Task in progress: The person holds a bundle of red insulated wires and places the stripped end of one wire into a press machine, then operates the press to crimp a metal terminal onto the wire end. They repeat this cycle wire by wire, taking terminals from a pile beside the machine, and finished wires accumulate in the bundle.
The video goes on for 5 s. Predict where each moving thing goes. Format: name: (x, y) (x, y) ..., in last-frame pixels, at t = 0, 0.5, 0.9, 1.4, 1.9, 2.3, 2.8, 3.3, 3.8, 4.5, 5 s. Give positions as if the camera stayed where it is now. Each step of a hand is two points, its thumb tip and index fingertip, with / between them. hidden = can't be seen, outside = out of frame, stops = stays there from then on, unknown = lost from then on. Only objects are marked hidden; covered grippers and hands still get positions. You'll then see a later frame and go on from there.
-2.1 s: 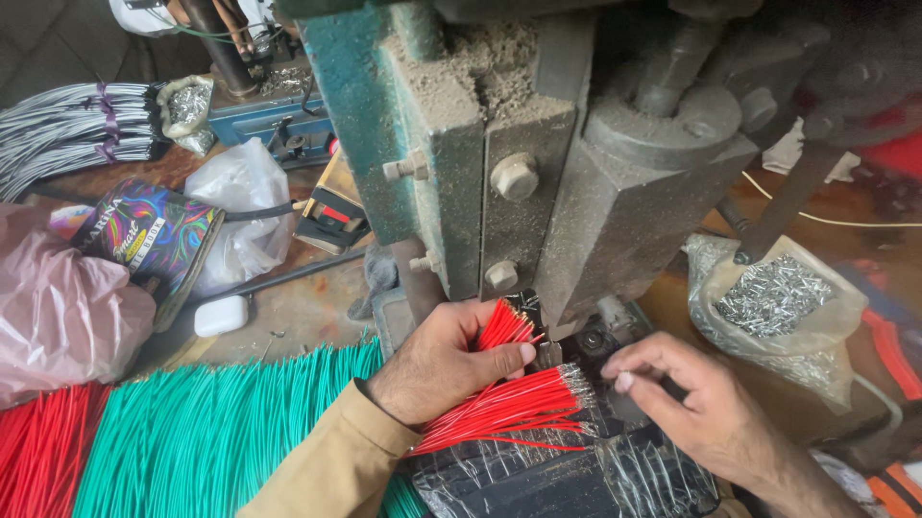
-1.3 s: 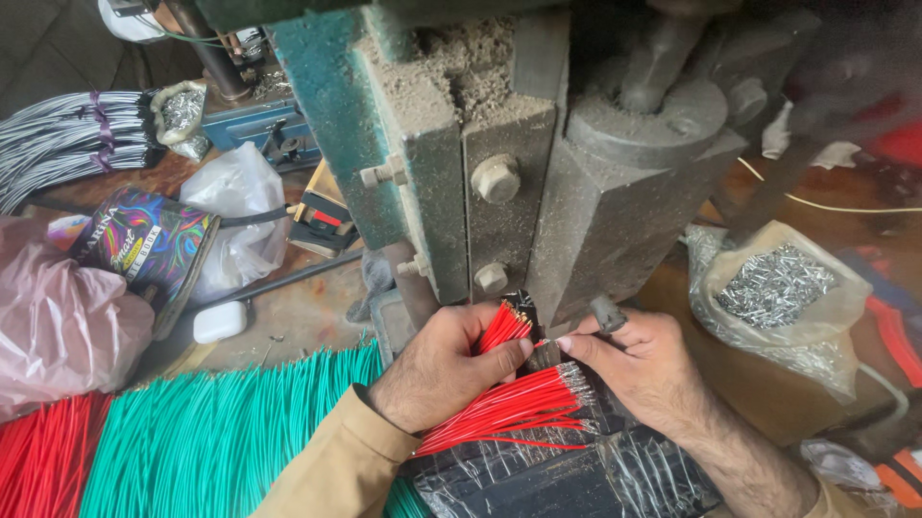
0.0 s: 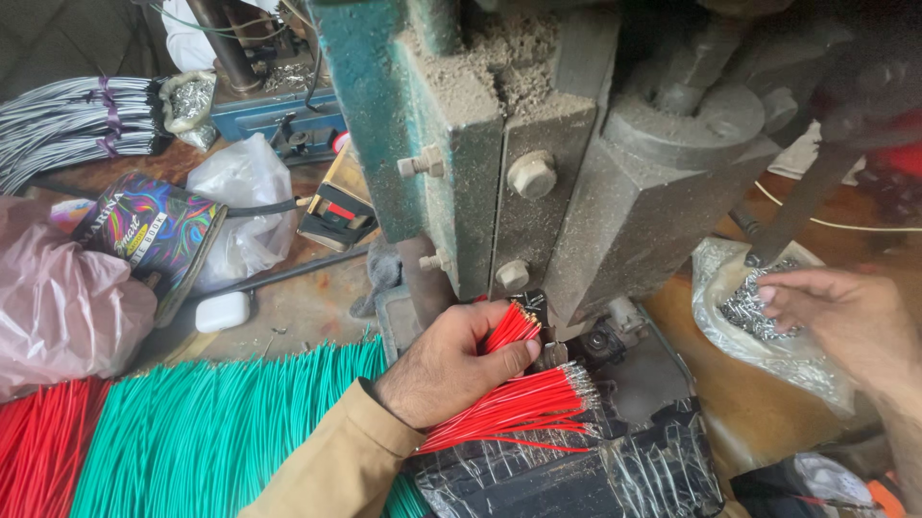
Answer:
handful of small metal terminals: (774, 311) (639, 427) (631, 416) stops
left hand: (536, 350)/(527, 357) (531, 352)/(532, 361) (537, 358)/(530, 358) (533, 352)/(535, 355) (530, 353)/(527, 360) (538, 374)/(533, 364) (536, 362)/(536, 361) (537, 361)/(529, 350) (532, 352)/(526, 364) (538, 371)/(530, 364) (535, 353)/(534, 358)
right hand: (770, 296)/(756, 283) (654, 431)/(630, 413) (630, 375)/(625, 362) (586, 349)/(580, 350) (578, 357)/(573, 350) (657, 440)/(642, 412) (660, 369)/(658, 358) (585, 352)/(579, 344) (577, 352)/(573, 352) (632, 390)/(615, 375) (637, 393)/(624, 375)

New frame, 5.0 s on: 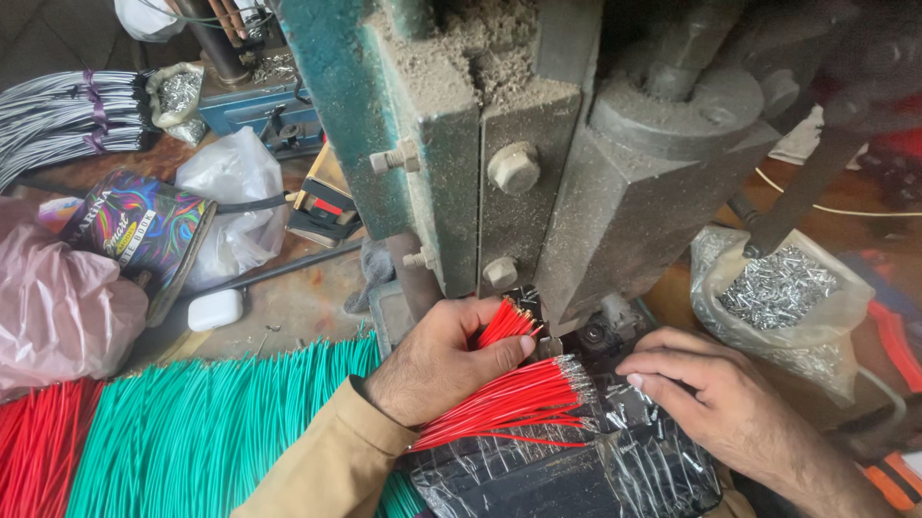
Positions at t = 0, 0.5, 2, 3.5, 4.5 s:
right hand: (635, 384)/(622, 366) (637, 361)/(630, 353) (621, 393)/(610, 382) (587, 356)/(575, 343) (622, 349)/(613, 337)

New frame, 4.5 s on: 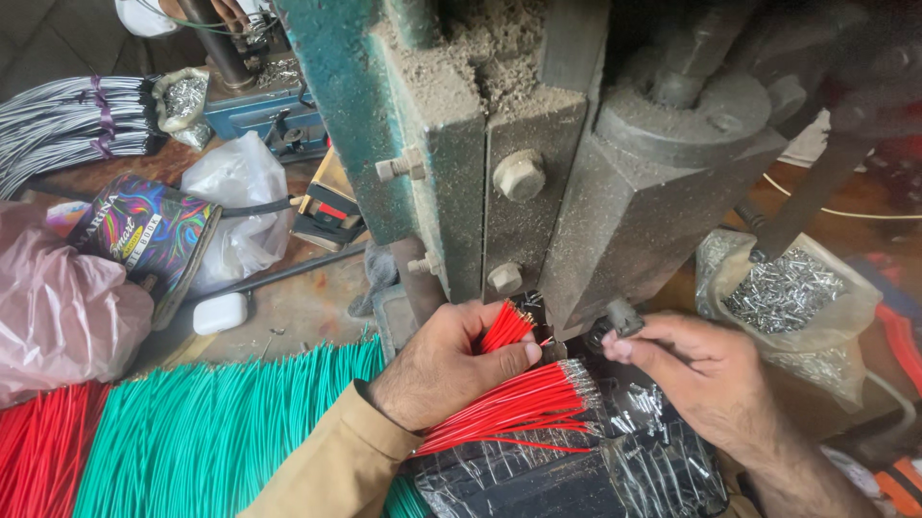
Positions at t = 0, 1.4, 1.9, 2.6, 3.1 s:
right hand: (627, 353)/(617, 341) (642, 388)/(639, 373) (604, 349)/(590, 341) (581, 347)/(573, 347) (644, 413)/(636, 390)

